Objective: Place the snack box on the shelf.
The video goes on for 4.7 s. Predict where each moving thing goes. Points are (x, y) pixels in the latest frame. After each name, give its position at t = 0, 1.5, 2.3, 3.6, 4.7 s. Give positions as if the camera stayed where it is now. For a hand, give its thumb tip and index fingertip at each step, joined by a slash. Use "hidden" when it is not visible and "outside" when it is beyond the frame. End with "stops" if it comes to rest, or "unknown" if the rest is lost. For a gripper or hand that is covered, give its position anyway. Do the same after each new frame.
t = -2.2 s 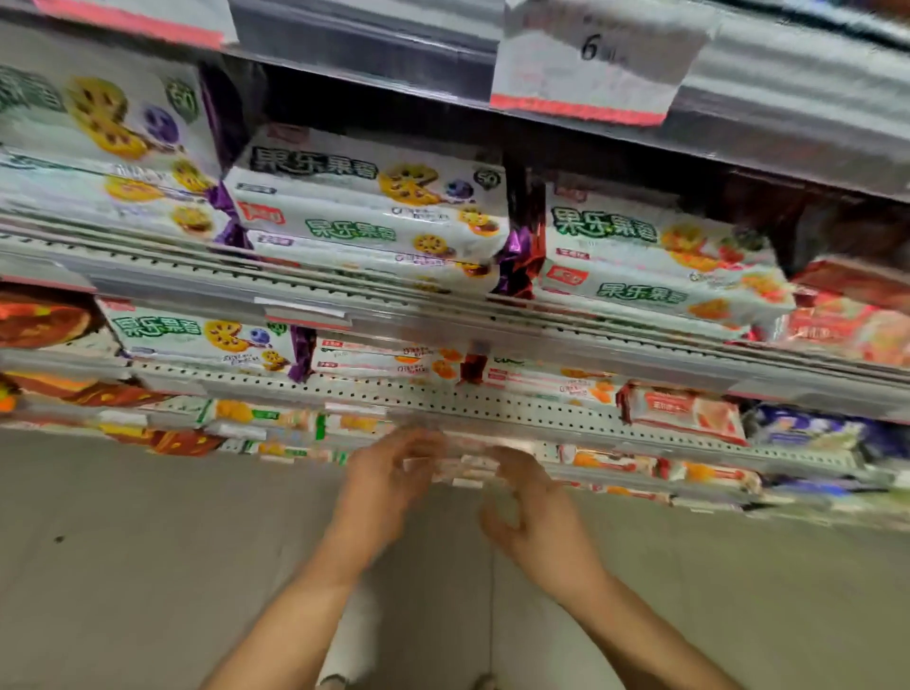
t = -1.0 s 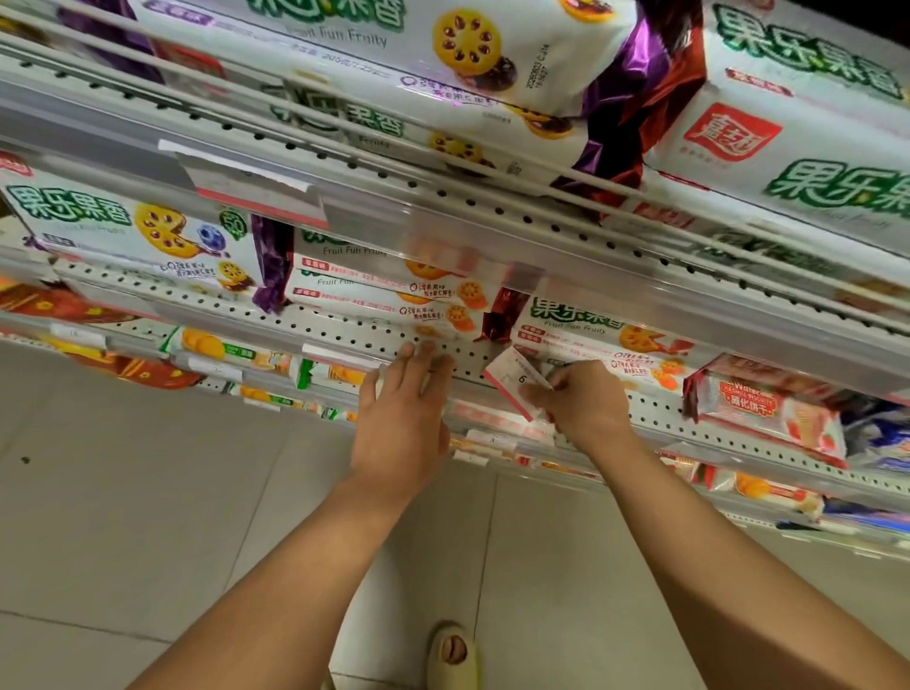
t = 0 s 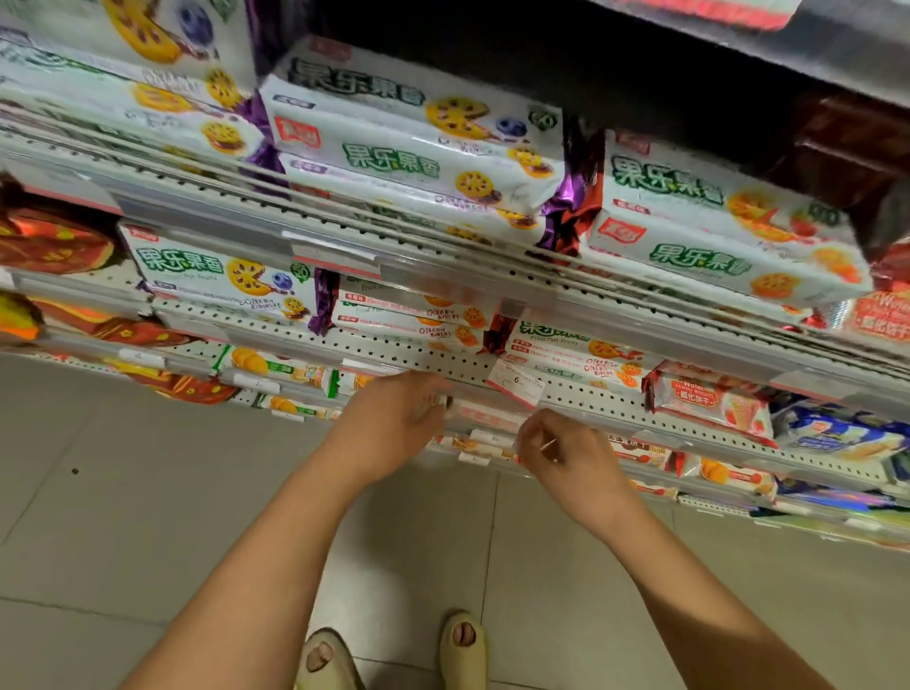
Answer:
left hand: (441, 403)/(452, 382) outside unknown
right hand: (523, 444)/(519, 446) outside unknown

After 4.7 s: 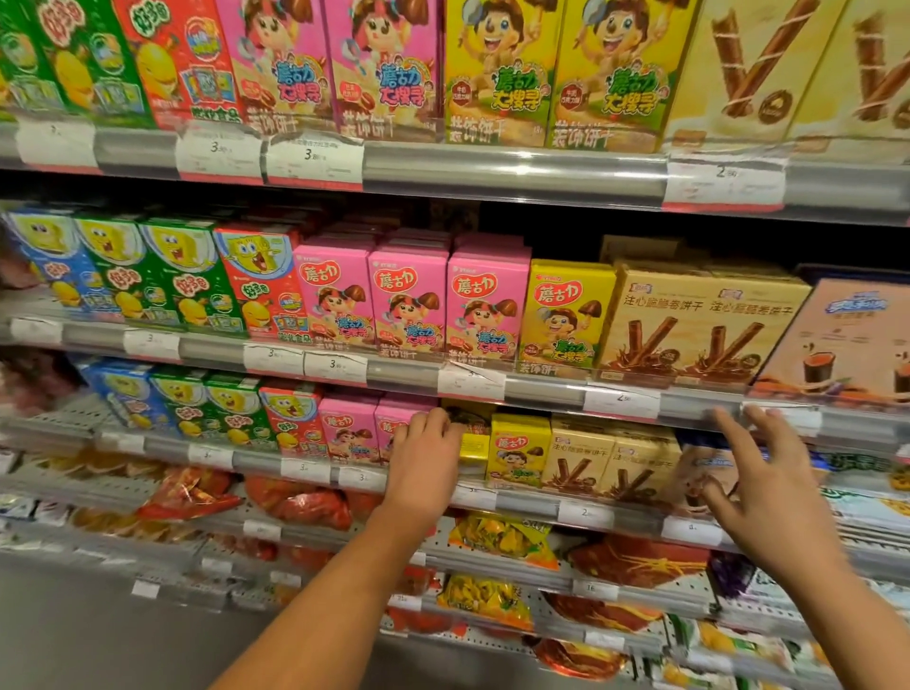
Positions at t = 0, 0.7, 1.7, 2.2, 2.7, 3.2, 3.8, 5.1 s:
blue SpongeBob snack box: (104, 390) (104, 390) (104, 390) (104, 390) (104, 390) (103, 392) (93, 393) (34, 388)
left hand: (443, 471)/(454, 435) (446, 486)/(451, 428) (426, 484)/(426, 444) (254, 439)/(267, 398) (129, 419)/(140, 385) (89, 426)/(94, 384) (86, 407)/(83, 375) (156, 409)/(141, 338)
right hand: (709, 490)/(721, 418) (712, 482)/(722, 412) (595, 496)/(593, 423) (392, 468)/(402, 401) (356, 449)/(375, 386) (353, 447)/(373, 383) (353, 446)/(374, 383) (340, 444)/(368, 381)

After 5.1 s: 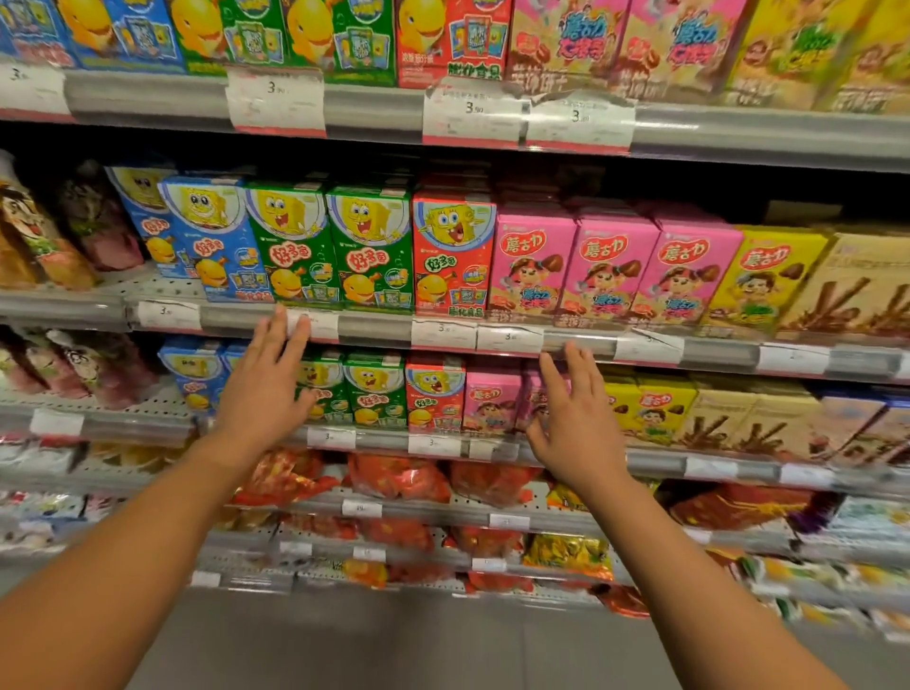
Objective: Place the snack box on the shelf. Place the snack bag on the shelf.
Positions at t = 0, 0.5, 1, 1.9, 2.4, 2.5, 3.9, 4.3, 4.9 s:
yellow orange peel candy bag: (572, 497) (572, 497) (572, 497) (596, 499) (593, 499) (594, 502) (397, 548) (395, 546) (385, 539)
left hand: (312, 391)/(297, 317) (307, 394)/(297, 319) (310, 494)/(330, 442) (420, 510)/(401, 446) (416, 507)/(401, 438) (417, 501)/(402, 434) unknown
right hand: (528, 414)/(549, 351) (484, 506)/(492, 450) (436, 510)/(463, 457) (634, 500)/(642, 500) (618, 485)/(634, 507) (621, 492)/(632, 510) (398, 546)/(421, 561) (398, 545)/(407, 550) (384, 534)/(393, 534)

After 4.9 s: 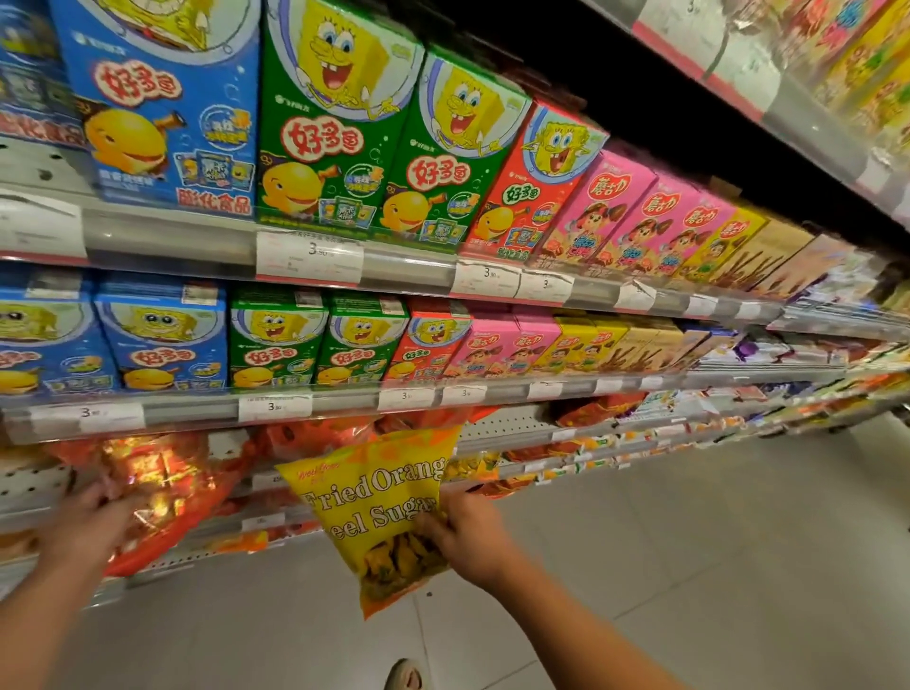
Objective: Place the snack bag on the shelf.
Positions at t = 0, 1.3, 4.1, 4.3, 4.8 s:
yellow orange peel candy bag: (378, 512) (157, 453) (209, 450) stops
red and gold candy bag: (159, 487) outside (492, 424) (507, 420) (514, 412)
left hand: (129, 489)/(120, 495) outside (465, 472)/(453, 402) (463, 473)/(453, 404) (439, 475)/(438, 423)
right hand: (415, 512)/(413, 508) (203, 432)/(199, 442) (513, 414)/(516, 422) (530, 422)/(537, 421) (497, 452)/(490, 406)

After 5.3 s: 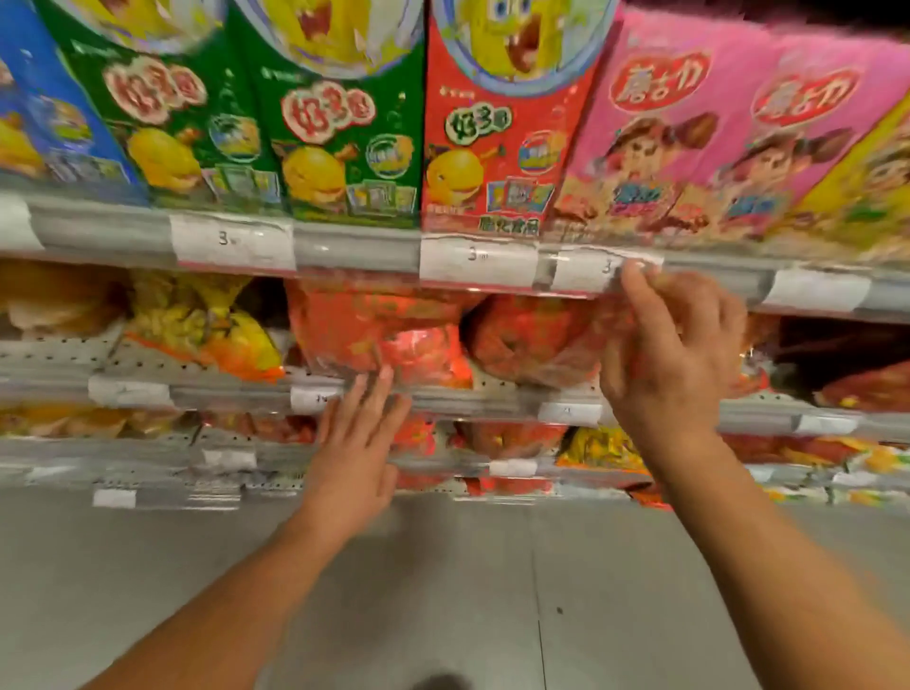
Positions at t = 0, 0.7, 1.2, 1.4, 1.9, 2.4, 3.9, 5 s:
yellow orange peel candy bag: (603, 448) (603, 448) (603, 448) (603, 448) (625, 439) (636, 508) (433, 456) (417, 470)
left hand: (380, 464)/(399, 391) (408, 433)/(408, 377) (413, 441)/(409, 380) (411, 441)/(406, 382) (413, 442)/(408, 380) (424, 448)/(410, 385) (235, 461)/(232, 449) (244, 404)/(216, 412)
right hand: (642, 317)/(642, 263) (569, 422)/(583, 375) (587, 464)/(597, 421) (620, 470)/(625, 444) (636, 444)/(701, 429) (656, 500)/(689, 460) (430, 454)/(436, 412) (424, 448)/(458, 426)

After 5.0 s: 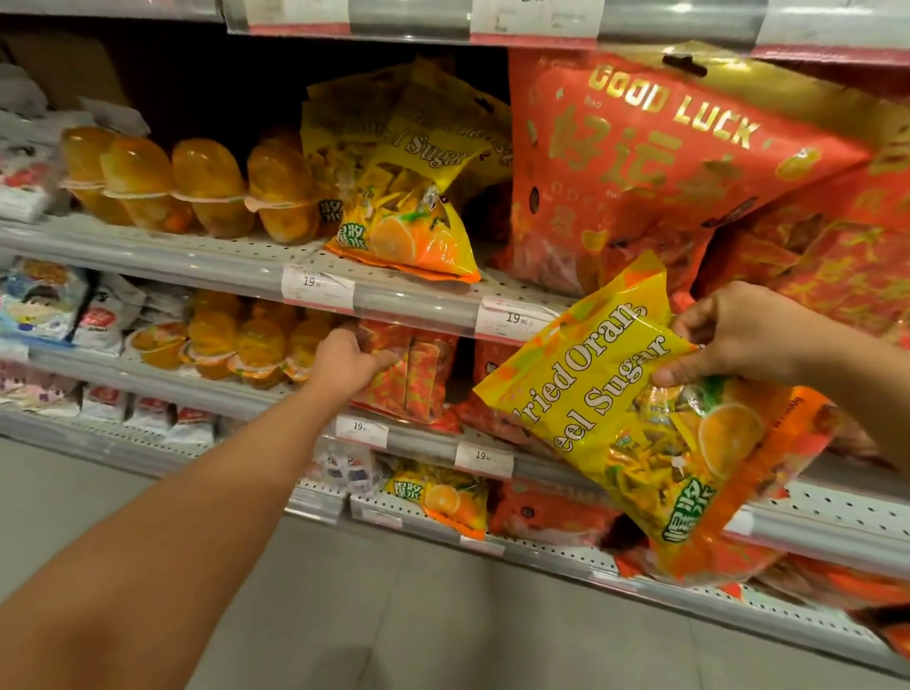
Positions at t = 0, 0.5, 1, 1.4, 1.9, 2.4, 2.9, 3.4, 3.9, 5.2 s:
yellow orange peel candy bag: (640, 413) (611, 420) (504, 511) (405, 479) (356, 377) (384, 357) (374, 371) (399, 387) stops
red and gold candy bag: (405, 373) (421, 449) (344, 523) (341, 550) (266, 521) (282, 507) (252, 491) (391, 493) (519, 505) outside
left hand: (399, 354)/(367, 361) (409, 459)/(391, 472) (329, 544)/(305, 558) (334, 534)/(310, 532) (263, 525)/(245, 537) (273, 516)/(261, 531) (250, 510)/(242, 529) (362, 507)/(340, 516) (445, 527)/(461, 512) (697, 585)/(657, 494)
right hand: (651, 384)/(704, 359) (640, 391)/(694, 366) (579, 474)/(576, 462) (483, 443)/(478, 423) (419, 338)/(423, 333) (439, 341)/(453, 337) (420, 393)/(435, 360) (394, 525)/(418, 485) (528, 549)/(542, 519) outside

